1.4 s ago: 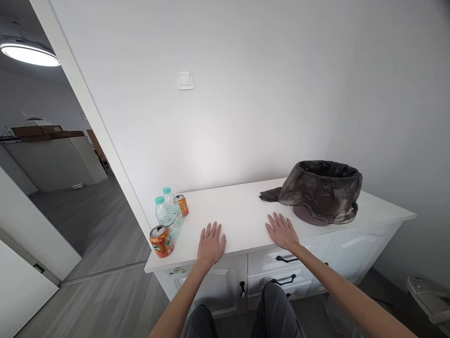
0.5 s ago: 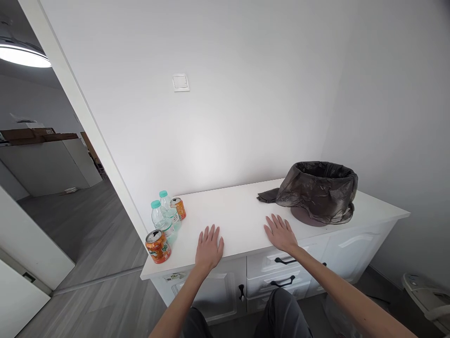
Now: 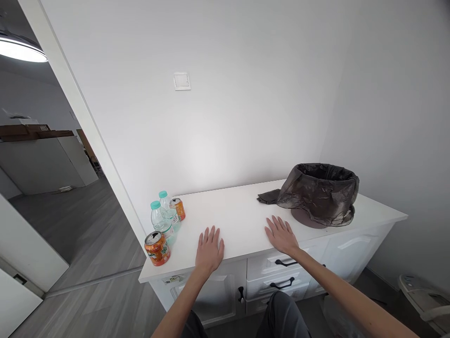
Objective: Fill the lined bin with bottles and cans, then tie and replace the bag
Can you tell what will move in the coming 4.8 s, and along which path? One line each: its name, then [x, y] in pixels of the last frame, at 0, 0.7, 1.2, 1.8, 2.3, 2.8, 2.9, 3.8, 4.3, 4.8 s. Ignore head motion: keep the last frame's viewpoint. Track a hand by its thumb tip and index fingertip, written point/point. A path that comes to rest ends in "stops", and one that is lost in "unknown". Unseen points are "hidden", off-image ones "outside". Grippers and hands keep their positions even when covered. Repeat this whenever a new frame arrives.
small brown bin: [320, 203] [320, 203] [320, 203] [313, 211] [258, 209] [239, 211] stops
translucent black bin liner: [319, 193] [319, 193] [319, 193] [312, 203] [254, 204] [237, 207] stops
left hand: [221, 241]/[219, 229] [220, 241]/[219, 229] [219, 242]/[219, 229] [219, 244]/[219, 231] [219, 244]/[219, 231] [220, 244]/[221, 231] [220, 244]/[220, 231] [220, 242]/[220, 241] stops

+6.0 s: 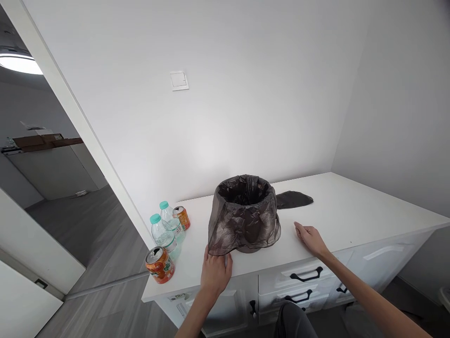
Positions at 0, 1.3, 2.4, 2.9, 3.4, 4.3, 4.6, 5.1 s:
clear bottle with teal cap: [163, 236] [163, 236] [163, 236] [170, 227] [238, 172] [244, 200] hidden hidden
left hand: [228, 255]/[228, 251] [227, 256]/[227, 247] [162, 218]/[156, 212] [169, 214]/[161, 210] [239, 150]/[228, 147] [249, 186]/[246, 185] [228, 185]/[222, 174] [180, 206]/[177, 194]
right hand: [294, 223]/[306, 238] [289, 211]/[299, 223] [285, 228]/[298, 237] [285, 226]/[298, 236] [286, 225]/[297, 234] [287, 221]/[298, 230] [287, 222]/[299, 230] [285, 228]/[297, 235]

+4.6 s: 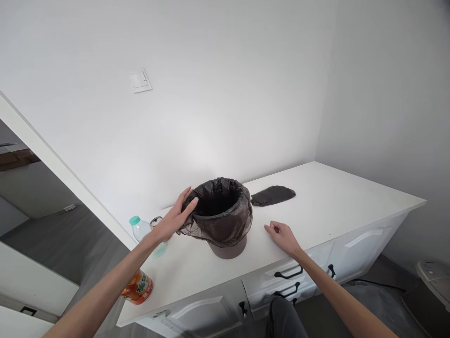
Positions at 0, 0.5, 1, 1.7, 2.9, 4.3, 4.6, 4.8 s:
clear bottle with teal cap: [148, 236] [148, 236] [132, 208] [225, 212] stops
orange soda can: [157, 225] [157, 225] [157, 225] [157, 225] [166, 237] [209, 210] stops
orange soda can: [139, 287] [139, 287] [139, 287] [139, 287] [139, 287] [138, 289] [170, 232] [192, 193]
left hand: [194, 199]/[192, 185] [147, 226]/[145, 212] [114, 221]/[103, 202] [203, 193]/[210, 184] [167, 234]/[163, 227] [135, 293]/[133, 270] unknown

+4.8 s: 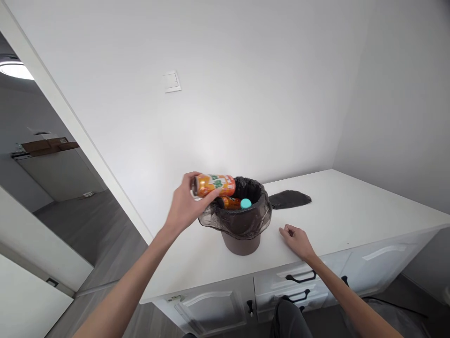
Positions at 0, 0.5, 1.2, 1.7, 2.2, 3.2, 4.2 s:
orange soda can: [214, 186] [237, 197] stops
left hand: [215, 191]/[199, 176] [184, 216]/[182, 211] [183, 255]/[176, 244] stops
right hand: [281, 231]/[291, 238] [280, 228]/[291, 235] [278, 232]/[277, 229] [271, 234]/[275, 222] stops

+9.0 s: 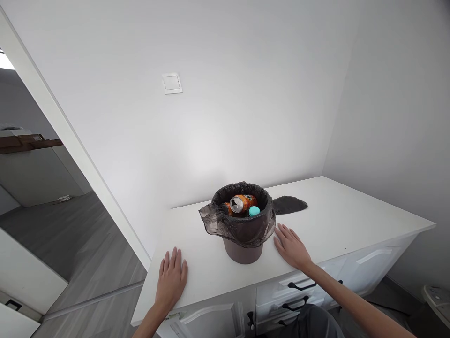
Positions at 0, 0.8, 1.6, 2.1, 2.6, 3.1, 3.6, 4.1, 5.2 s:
small brown bin: [243, 233] [243, 233] [243, 233] [243, 233] [243, 233] [243, 233] [244, 239] stops
translucent black bin liner: [240, 220] [240, 220] [240, 220] [240, 220] [240, 220] [242, 215] [244, 217] [244, 216] [251, 214]
orange soda can: [241, 203] [241, 203] [241, 203] [241, 203] [241, 203] [241, 203] [243, 206] [243, 210] [241, 213]
left hand: [185, 265]/[180, 250] [185, 265]/[180, 251] [185, 264]/[180, 250] [184, 264]/[181, 250] [198, 205]/[205, 212] [211, 191]/[205, 181] [203, 179]/[196, 168] [200, 174]/[199, 172] [214, 202]/[215, 195]
right hand: [276, 239]/[274, 229] [275, 239]/[274, 229] [275, 239]/[274, 228] [275, 239]/[274, 229] [276, 208]/[271, 214] [278, 188]/[280, 181] [285, 176]/[290, 170] [286, 172]/[289, 171] [275, 255]/[270, 228]

